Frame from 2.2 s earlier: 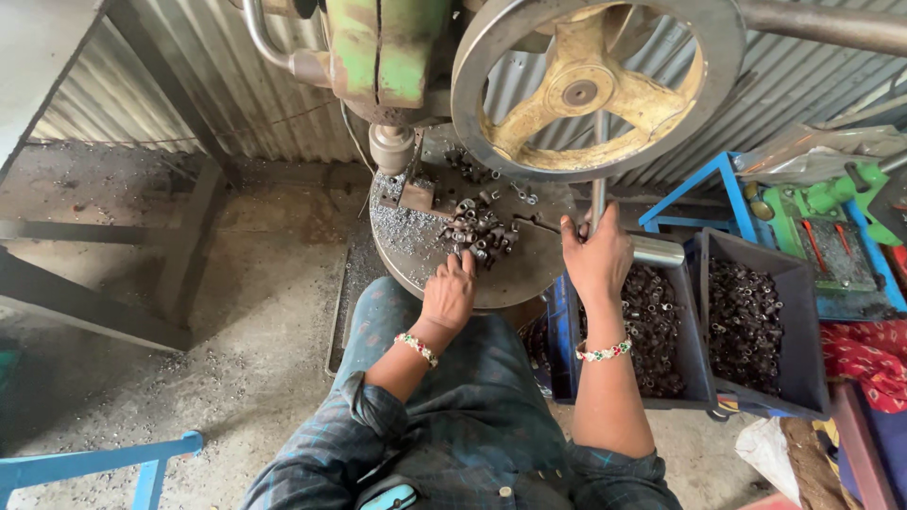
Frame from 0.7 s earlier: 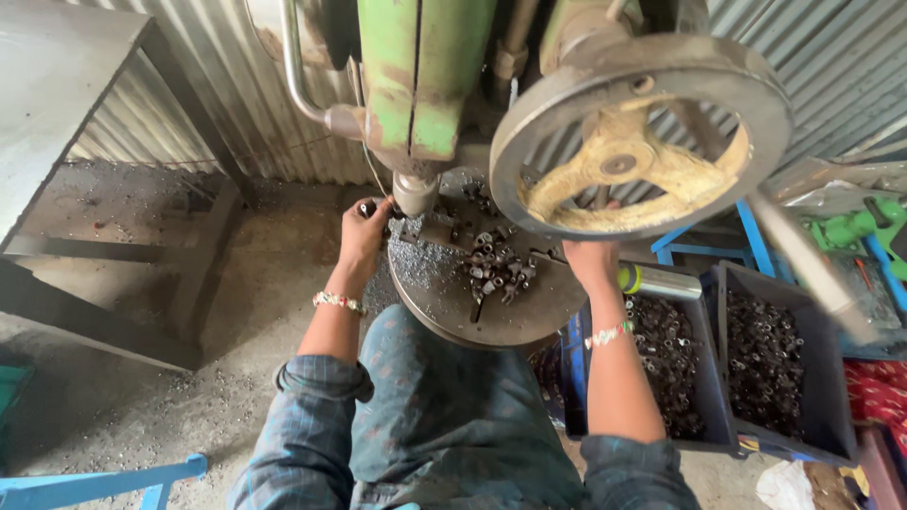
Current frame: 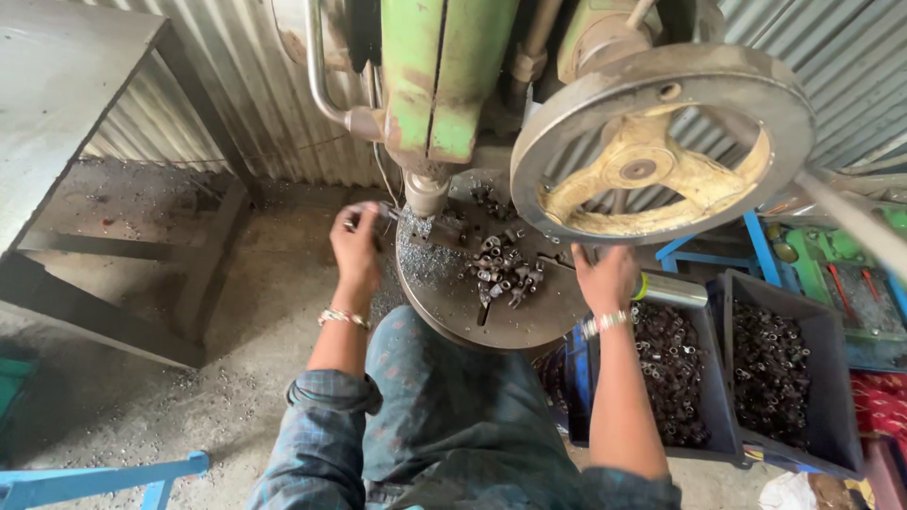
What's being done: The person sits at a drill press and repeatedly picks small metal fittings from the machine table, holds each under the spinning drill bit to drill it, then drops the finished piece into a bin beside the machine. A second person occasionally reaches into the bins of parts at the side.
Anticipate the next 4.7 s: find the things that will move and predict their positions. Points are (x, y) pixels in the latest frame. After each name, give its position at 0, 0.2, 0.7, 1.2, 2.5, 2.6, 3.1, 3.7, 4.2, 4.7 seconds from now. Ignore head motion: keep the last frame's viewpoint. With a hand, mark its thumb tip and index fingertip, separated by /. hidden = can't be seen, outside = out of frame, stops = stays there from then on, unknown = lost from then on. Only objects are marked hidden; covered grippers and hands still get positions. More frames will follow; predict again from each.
steel drill press feed lever: (619, 203) (624, 202) (621, 198) (677, 275) (621, 240) (621, 238) (625, 232) (627, 204) (626, 209) (681, 278)
handful of small metal fittings: (354, 220) (346, 217) (375, 213) (383, 210) hidden hidden hidden hidden hidden hidden
handful of small metal fittings: hidden hidden hidden hidden (489, 266) (492, 265) (364, 232) (379, 223) (388, 229) (388, 232)
left hand: (375, 206)/(374, 206) (365, 198)/(362, 212) (401, 199)/(395, 210) (404, 197)/(402, 208) (500, 291)/(499, 287) (504, 287)/(510, 271) (385, 227)/(376, 215) (405, 219)/(400, 206) (399, 212)/(399, 210) (400, 209)/(398, 209)
right hand: (573, 239)/(613, 223) (579, 262)/(617, 246) (576, 253)/(616, 233) (566, 147)/(595, 133) (585, 254)/(610, 256) (585, 253)/(609, 258) (587, 249)/(610, 255) (586, 249)/(610, 256) (587, 246)/(605, 242) (576, 149)/(611, 127)

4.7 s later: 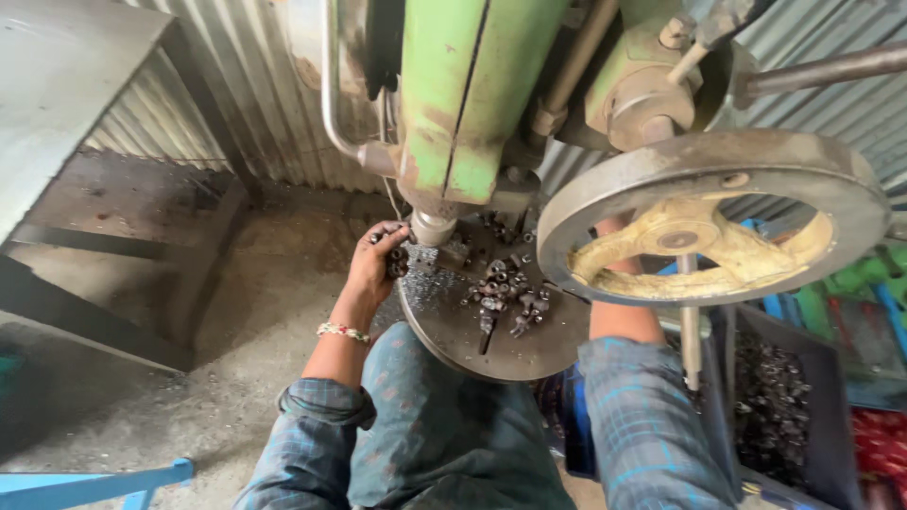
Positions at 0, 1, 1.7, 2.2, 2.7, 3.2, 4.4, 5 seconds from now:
steel drill press feed lever: (690, 315) (634, 234) (703, 327) (636, 285) (646, 275) (626, 261) (633, 267) (635, 268)
handful of small metal fittings: (391, 251) (370, 235) (385, 247) (379, 253) (274, 244) (481, 434) hidden hidden
handful of small metal fittings: hidden hidden hidden hidden hidden hidden (506, 298) (376, 249)
left hand: (405, 228)/(403, 227) (392, 218)/(388, 228) (408, 225)/(405, 234) (386, 224)/(384, 238) (242, 220)/(254, 223) (498, 410)/(497, 415) (515, 328)/(523, 299) (379, 246)/(382, 237)
right hand: (588, 175)/(625, 156) (587, 291)/(625, 285) (578, 192)/(618, 175) (596, 300)/(631, 288) (597, 307)/(629, 311) (587, 291)/(620, 290) stops

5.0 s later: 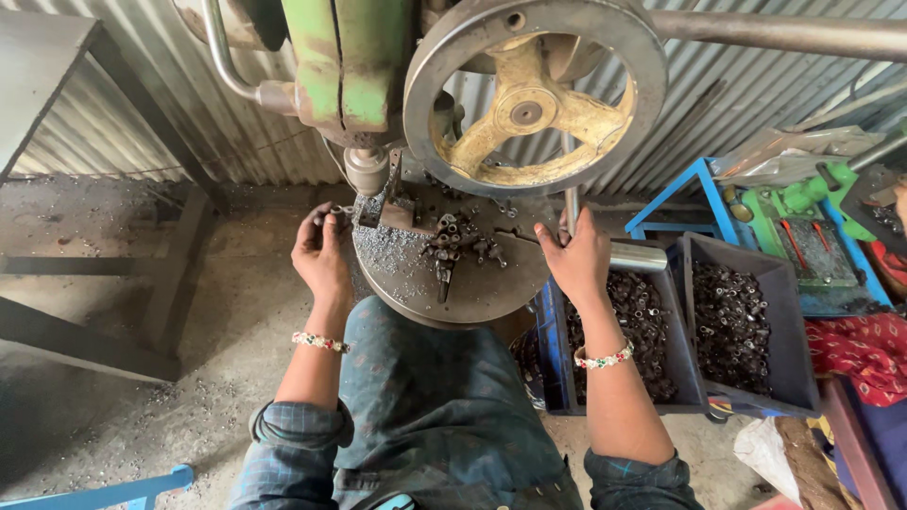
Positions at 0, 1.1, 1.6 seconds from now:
steel drill press feed lever: (572, 201) (617, 239) (569, 166)
handful of small metal fittings: (326, 220) (342, 206) (317, 208)
left hand: (329, 216)/(330, 207) (349, 192)/(354, 189) (314, 183)/(310, 202)
right hand: (537, 227)/(565, 228) (514, 97)/(542, 70) (530, 231)/(568, 215)

